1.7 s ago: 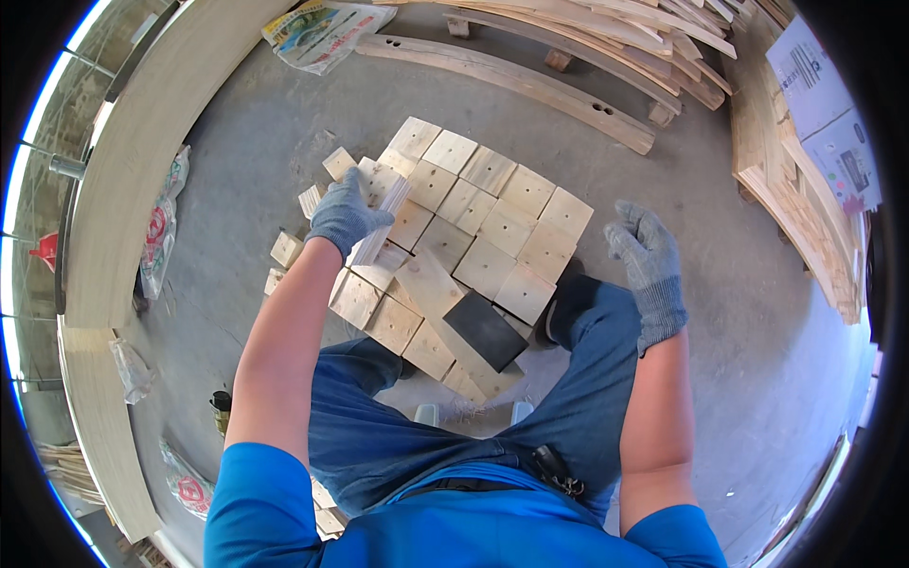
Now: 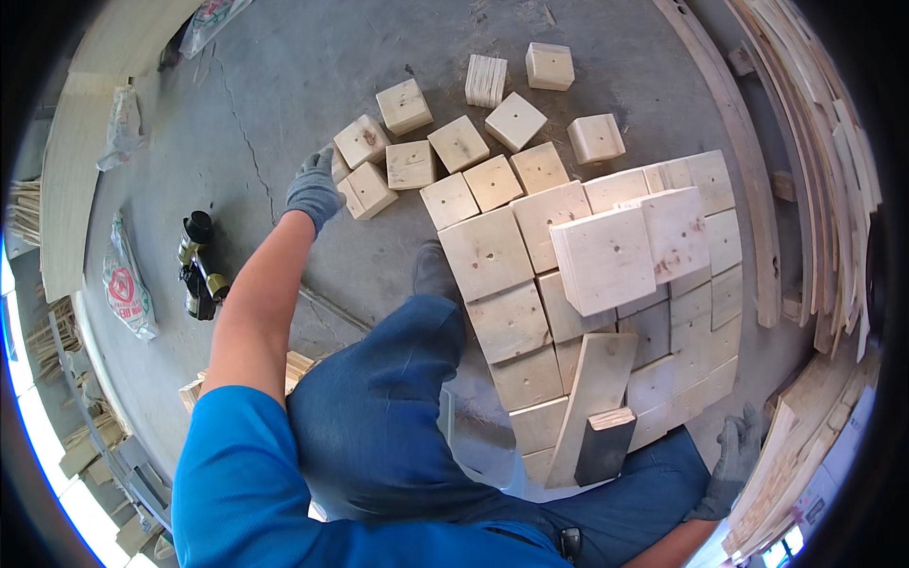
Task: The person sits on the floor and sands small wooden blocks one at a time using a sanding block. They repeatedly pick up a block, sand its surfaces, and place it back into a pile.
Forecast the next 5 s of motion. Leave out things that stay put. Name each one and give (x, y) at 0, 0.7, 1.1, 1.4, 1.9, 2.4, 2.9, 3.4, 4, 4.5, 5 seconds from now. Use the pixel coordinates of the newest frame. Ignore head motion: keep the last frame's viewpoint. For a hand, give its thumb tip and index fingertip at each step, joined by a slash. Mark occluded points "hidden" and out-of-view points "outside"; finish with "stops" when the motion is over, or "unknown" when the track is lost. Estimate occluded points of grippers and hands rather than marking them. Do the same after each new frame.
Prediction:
layered plywood block: (335, 165) (333, 166) (351, 193) (358, 230) hidden hidden hidden hidden hidden (309, 214) (400, 256)
plywood block with seam and hole: (368, 190) (368, 190) (385, 199) (401, 215) (414, 216) (398, 224) (398, 224) (403, 224) (397, 229) (338, 278) (428, 299)
left hand: (339, 193)/(325, 148) (332, 178)/(316, 147) (344, 193)/(336, 175) (356, 240)/(337, 208) (385, 253)/(406, 199) (364, 258)/(381, 203) (347, 266)/(375, 214) (367, 258)/(377, 201) (358, 251)/(359, 196) (314, 254)/(283, 172) (443, 234)/(397, 201)
right hand: (730, 428)/(748, 406) (725, 419)/(741, 397) (721, 419)/(738, 396) (722, 421)/(736, 399) (721, 423)/(736, 401) (719, 424)/(735, 400) (716, 425)/(732, 401) (711, 427)/(730, 400) (701, 427)/(722, 402) (621, 437)/(660, 397) (647, 440)/(682, 409)

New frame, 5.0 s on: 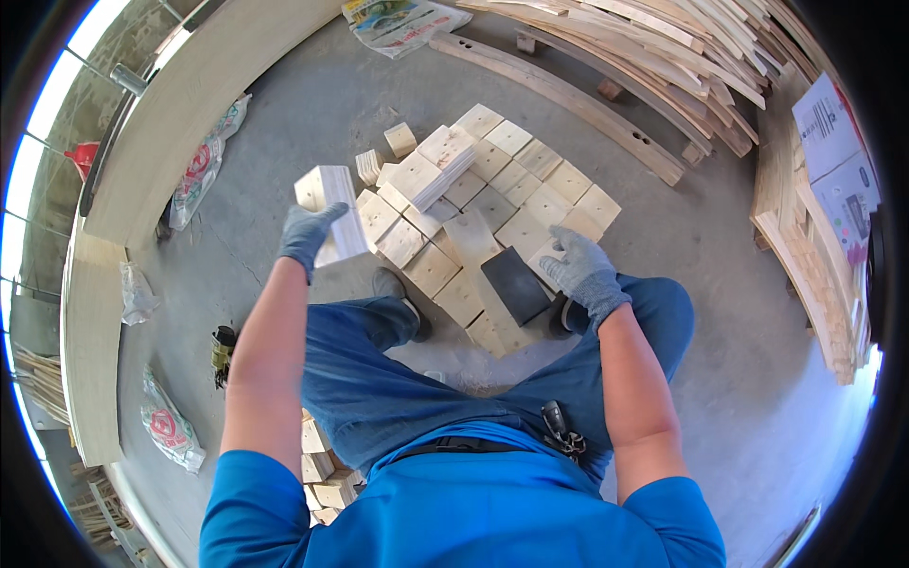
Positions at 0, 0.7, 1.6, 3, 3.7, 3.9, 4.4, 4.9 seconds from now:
dark sanding block: (516, 285) (516, 285) (516, 285) (506, 273) (540, 257) (562, 253) (548, 251) (539, 262)
layered plywood block: (338, 236) (384, 248) (408, 246) (461, 254) (474, 248) (490, 250) (494, 250) (482, 255)
plywood block with seam and hole: (324, 193) (360, 210) (375, 208) stops
left hand: (346, 208)/(329, 213) (380, 208)/(356, 216) (413, 224)/(356, 213) (450, 251)/(422, 233) (465, 246)/(438, 226) (483, 248)/(451, 226) (480, 251)/(455, 227) (488, 292)/(445, 234)
right hand: (546, 263)/(556, 230) (569, 262)/(580, 233) (564, 271)/(574, 246) (500, 302)/(522, 249) (532, 281)/(557, 237) (549, 274)/(582, 235) (537, 274)/(567, 233) (528, 285)/(556, 242)

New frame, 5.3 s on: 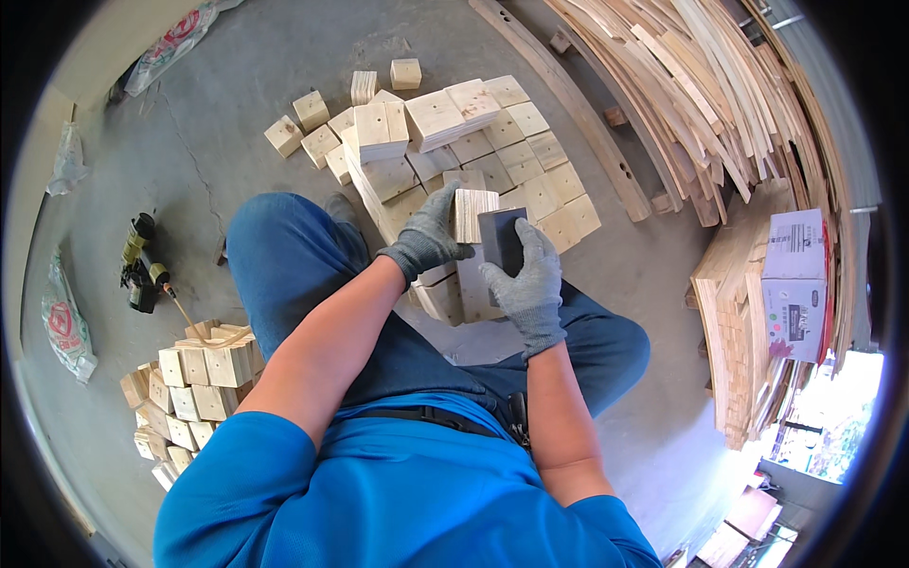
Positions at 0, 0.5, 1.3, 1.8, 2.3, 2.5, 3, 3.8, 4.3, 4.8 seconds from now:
dark sanding block: (503, 241) (486, 238) (481, 184) (481, 244) (486, 208) (487, 252) (486, 184) (487, 181) (503, 265) (529, 223)
left hand: (472, 254)/(452, 183) (482, 256)/(466, 196) stops
right hand: (486, 269)/(521, 224) (473, 266)/(500, 221) (469, 213)/(485, 176) (469, 278)/(481, 236) (471, 237)/(488, 198) (475, 283)/(491, 241) (474, 210)/(490, 175) (476, 206)/(491, 172) (489, 299)/(507, 257) (513, 259)/(534, 216)

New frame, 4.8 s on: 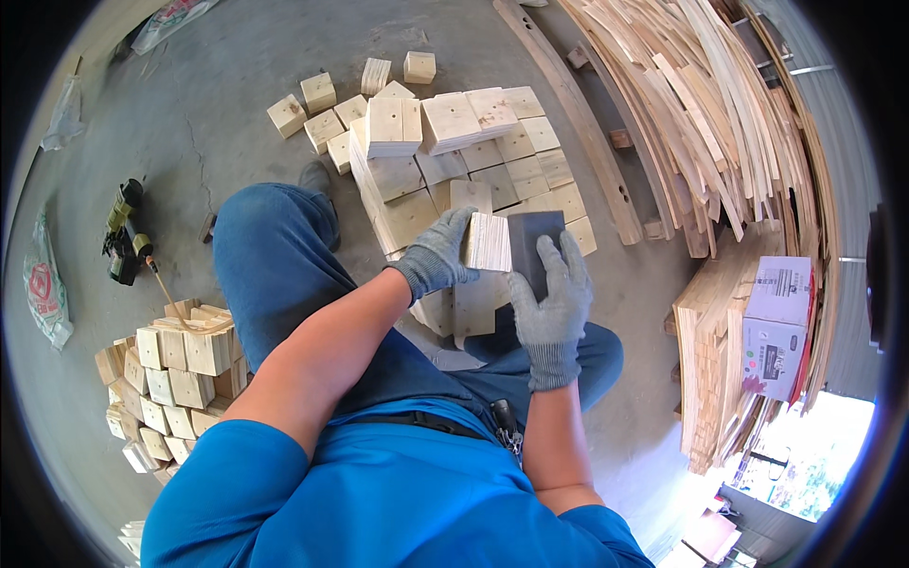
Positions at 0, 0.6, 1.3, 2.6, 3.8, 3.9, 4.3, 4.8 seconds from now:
dark sanding block: (537, 247) (492, 264) (499, 208) (503, 277) (518, 207) (520, 214) (502, 274) (503, 228)
right hand: (515, 279)/(542, 240) (476, 296)/(495, 256) (485, 235)/(503, 199) (487, 304)/(506, 267) (504, 231)/(524, 198) (502, 238)/(523, 206) (485, 304)/(504, 266) (487, 256)/(506, 221)

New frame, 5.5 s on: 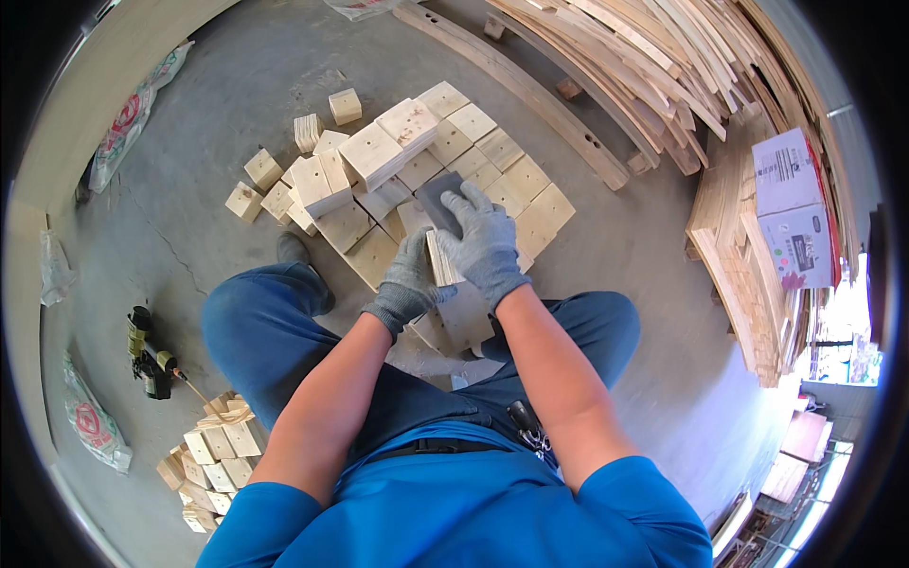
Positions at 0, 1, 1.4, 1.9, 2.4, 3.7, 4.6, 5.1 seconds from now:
dark sanding block: (445, 204) (500, 259) (499, 259) (492, 262) (492, 265) (503, 223) (470, 287) (478, 261)
layered plywood block: (445, 257) (440, 260) (442, 280) (437, 275) (448, 271) (456, 265) (443, 249) (445, 254)
left hand: (453, 288)/(427, 230) (454, 295)/(427, 240) (434, 315)/(426, 243) (431, 309)/(416, 240) (443, 314)/(430, 243) (454, 291)/(422, 233) (446, 286)/(420, 223) (443, 289)/(421, 226)
right hand: (445, 235)/(451, 197) (493, 276)/(510, 255) (491, 281)/(509, 254) (484, 288)/(502, 258) (484, 289)/(499, 262) (489, 257)/(506, 220) (481, 326)/(481, 287) (481, 298)/(485, 260)

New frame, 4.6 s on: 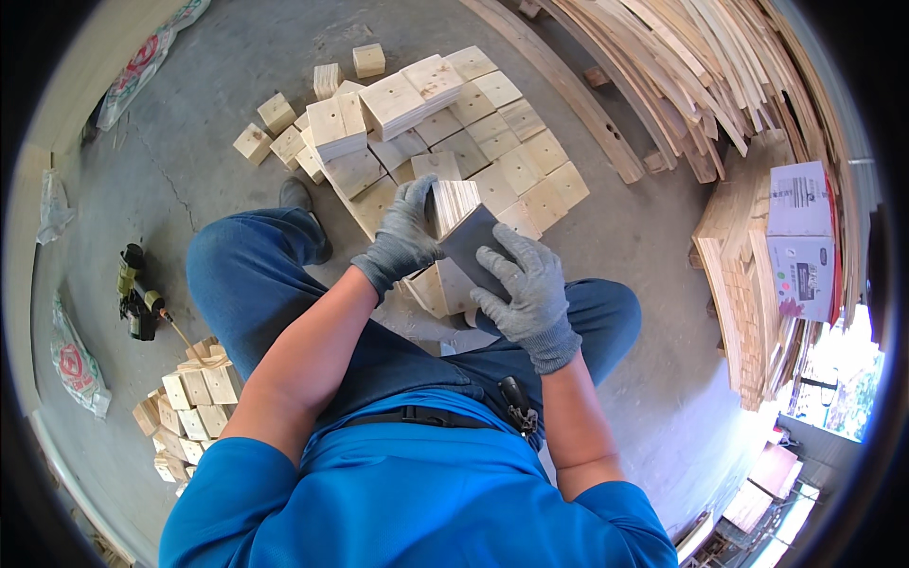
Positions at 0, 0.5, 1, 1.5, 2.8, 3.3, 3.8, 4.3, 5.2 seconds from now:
dark sanding block: (479, 247) (490, 222) (534, 218) (475, 241) (479, 160) (473, 255) (465, 201) (464, 217) (477, 224)
layered plywood block: (454, 207) (455, 212) (460, 212) (457, 212) (464, 219) (463, 214) (452, 226) (451, 228) (455, 219)
left hand: (452, 246)/(434, 177) (448, 249)/(434, 181) (449, 247)/(432, 181) (455, 256)/(431, 189) (458, 252)/(439, 193) stops
right hand: (485, 290)/(491, 248) (488, 261)/(497, 222) (520, 244)/(540, 214) (470, 279)/(481, 238) (469, 187)/(483, 151) (468, 290)/(471, 248) (458, 237)/(466, 194) (459, 250)/(461, 209) (472, 258)/(477, 217)

